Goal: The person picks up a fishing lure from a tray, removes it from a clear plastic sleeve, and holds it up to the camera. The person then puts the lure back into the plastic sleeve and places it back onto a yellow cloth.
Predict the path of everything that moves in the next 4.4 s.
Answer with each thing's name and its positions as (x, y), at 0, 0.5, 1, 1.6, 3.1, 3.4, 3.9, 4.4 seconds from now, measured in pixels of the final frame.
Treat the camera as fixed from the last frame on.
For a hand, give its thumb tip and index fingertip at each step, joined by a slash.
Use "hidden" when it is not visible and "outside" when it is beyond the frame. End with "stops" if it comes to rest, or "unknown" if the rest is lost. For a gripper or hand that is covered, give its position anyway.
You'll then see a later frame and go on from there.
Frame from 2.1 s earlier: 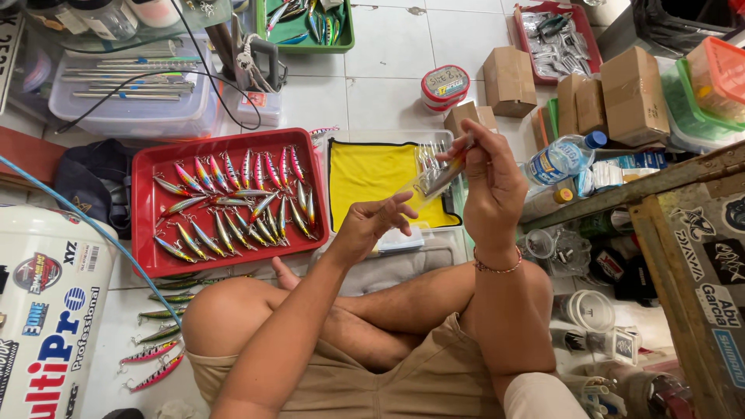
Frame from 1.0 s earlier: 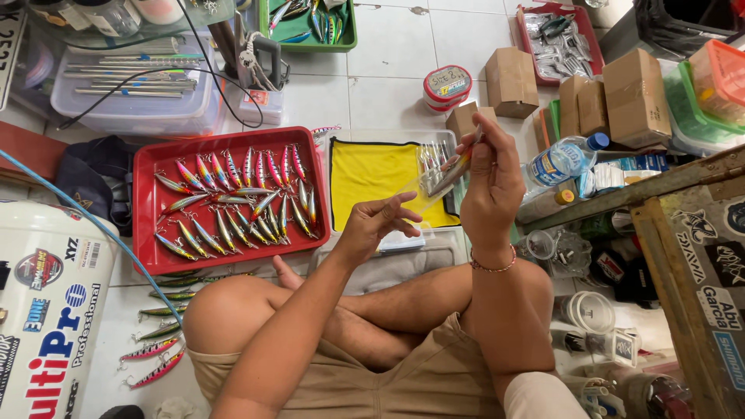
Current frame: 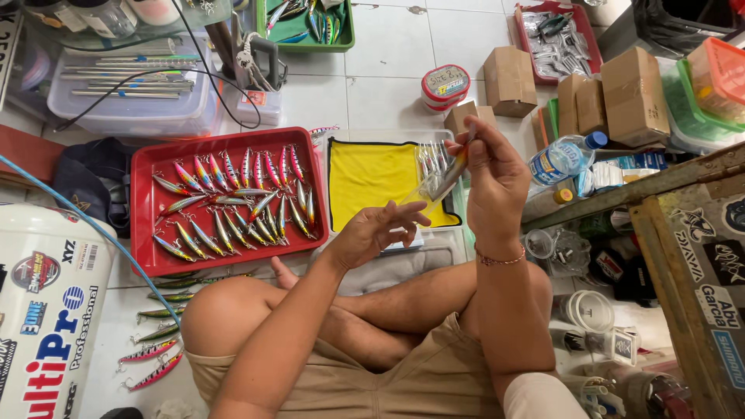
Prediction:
red-headed silver fishing lure in clear plastic sleeve: (447, 176) (440, 171) (434, 182) (430, 184) (420, 188) (413, 198) (414, 170) (365, 154)
left hand: (392, 201)/(423, 201) (408, 212)/(415, 188) (389, 199)/(418, 193) (390, 200)/(417, 199) (389, 201)/(418, 193) (391, 202)/(421, 203) (352, 196)/(343, 139) (317, 142)/(290, 122)
right hand: (478, 142)/(475, 119) (466, 141)/(465, 118) (462, 145)/(461, 122) (446, 155)/(441, 131) (435, 156)/(434, 133) (423, 162)/(424, 152) (449, 143)/(453, 131) (419, 162)/(426, 158)

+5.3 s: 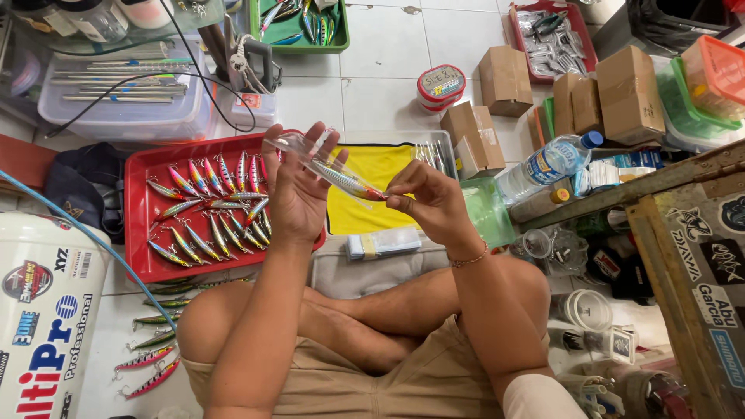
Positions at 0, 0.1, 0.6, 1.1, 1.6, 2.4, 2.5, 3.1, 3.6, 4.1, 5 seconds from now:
red-headed silver fishing lure in clear plastic sleeve: (338, 177) (335, 177) (320, 182) (321, 184) (314, 184) (319, 174) (316, 175) (322, 178) (331, 176) (326, 184) (325, 184)
left hand: (288, 152)/(275, 130) (275, 150)/(270, 132) (273, 151)/(268, 122) (274, 156)/(269, 126) (270, 155)/(262, 123) (264, 148)/(276, 120) (259, 149)/(278, 124) (276, 154)/(288, 131) (282, 159)/(291, 136) (281, 167)/(287, 138) (299, 161)/(294, 152)
right hand: (390, 201)/(393, 193) (389, 202)/(391, 193) (367, 210)/(368, 205) (370, 216)/(366, 202) (355, 217)/(359, 197) (354, 213)/(358, 204) (355, 213)/(358, 204) (358, 212)/(364, 199) (369, 207)/(369, 196) (369, 214)/(370, 199) (370, 210)/(368, 206)

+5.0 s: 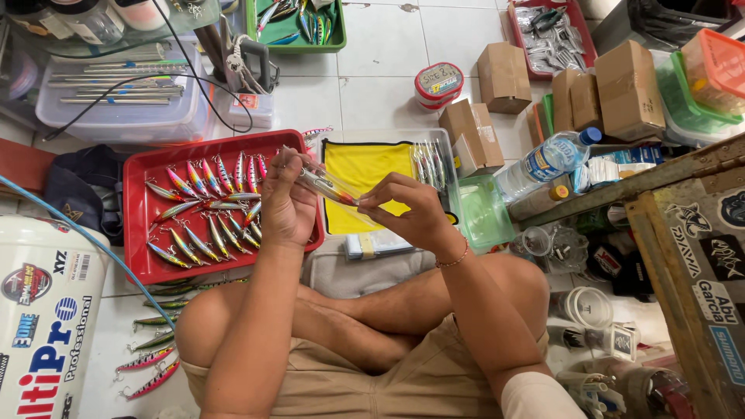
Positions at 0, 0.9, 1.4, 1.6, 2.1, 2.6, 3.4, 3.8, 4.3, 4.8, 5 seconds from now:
red-headed silver fishing lure in clear plastic sleeve: (321, 184) (330, 181) (334, 180) (336, 180) (335, 175) (321, 184) (316, 185) (316, 188) (313, 189) (318, 185) (323, 184)
left hand: (295, 161)/(290, 152) (288, 161)/(285, 135) (299, 160)/(299, 152) (303, 160)/(302, 150) (281, 165)/(288, 131) (274, 169)/(277, 141) (285, 159)/(285, 138) (282, 154)/(284, 142) (271, 160)/(276, 141) (264, 163)/(285, 136) (272, 162)/(291, 136)
right hand: (366, 210)/(364, 206) (375, 205)/(374, 195) (375, 205)/(373, 200) (377, 202)/(375, 197) (377, 198)/(381, 186) (363, 209)/(362, 196) (360, 210)/(363, 209) (358, 213)/(362, 211) (355, 214)/(360, 211) (362, 212)/(358, 206) (368, 212)/(362, 206)

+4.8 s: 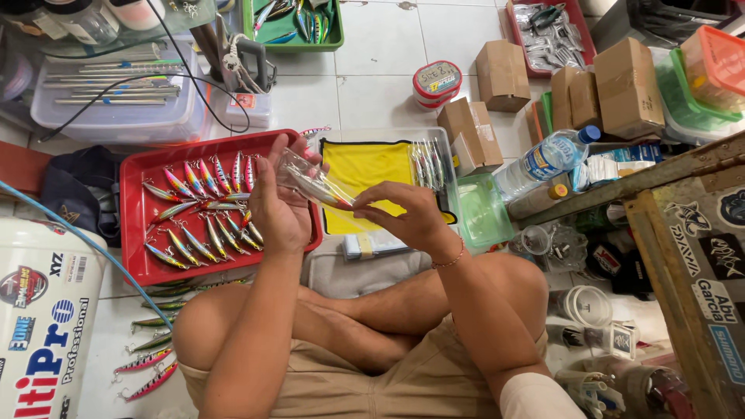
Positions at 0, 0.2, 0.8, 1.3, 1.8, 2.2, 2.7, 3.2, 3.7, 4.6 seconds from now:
red-headed silver fishing lure in clear plastic sleeve: (315, 186) (321, 186) (332, 180) (330, 180) (322, 185) (322, 188) (318, 186) (319, 184) (321, 184) (320, 194)
left hand: (260, 165)/(282, 137) (268, 164)/(288, 137) (303, 165)/(303, 157) (297, 165)/(294, 154) (283, 169)/(281, 142) (283, 171)/(282, 150) (281, 173)/(281, 141) (279, 166)/(287, 139) stops
right hand: (360, 213)/(355, 207) (366, 213)/(359, 207) (370, 207)/(366, 202) (369, 209)/(365, 203) (367, 209)/(367, 196) (364, 214)/(367, 199) (360, 214)/(366, 207) (361, 212)/(356, 207) (358, 214)/(361, 207) (367, 216)/(366, 211)

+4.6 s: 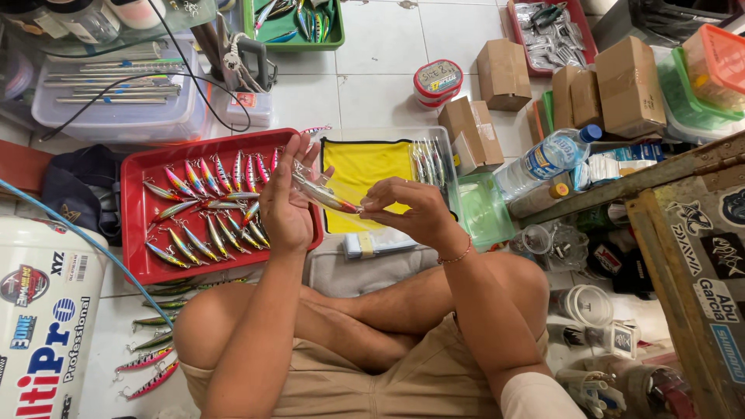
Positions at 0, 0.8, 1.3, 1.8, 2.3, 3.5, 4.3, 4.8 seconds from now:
red-headed silver fishing lure in clear plastic sleeve: (321, 193) (333, 174) (363, 173) (365, 173) (373, 167) (363, 173) (382, 175) (415, 189)
left hand: (283, 167)/(293, 137) (300, 165)/(302, 168) (326, 170)/(332, 167) (327, 171)/(334, 165) (327, 171)/(331, 162) (315, 169)/(318, 162) (323, 175)/(323, 166) (344, 190)/(343, 180)
right hand: (368, 216)/(367, 210) (393, 171)/(381, 153) (390, 165)/(404, 148) (397, 161)/(409, 146) (416, 152)/(428, 139) (399, 171)/(394, 163) (424, 168)/(425, 159) (472, 183)/(470, 169)

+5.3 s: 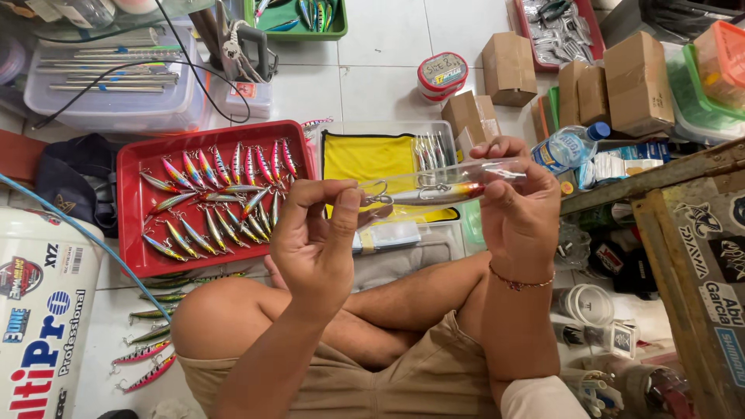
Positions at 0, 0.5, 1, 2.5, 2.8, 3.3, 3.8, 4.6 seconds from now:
red-headed silver fishing lure in clear plastic sleeve: (432, 191) (422, 189) (405, 194) (359, 166) (361, 163) (364, 164) (370, 160) (373, 166)
left hand: (355, 195)/(351, 185) (349, 197)/(345, 188) (327, 191)/(322, 182) (266, 111)/(340, 74) (277, 127)/(356, 72) (290, 125)/(362, 77) (306, 125)/(399, 112) (317, 131)/(392, 88)
right hand: (495, 183)/(492, 171) (480, 176)/(479, 169) (464, 194)/(461, 177) (415, 213)/(436, 211) (412, 212)/(431, 215) (409, 210)/(428, 222) (413, 212)/(436, 203) (417, 221)/(438, 224)

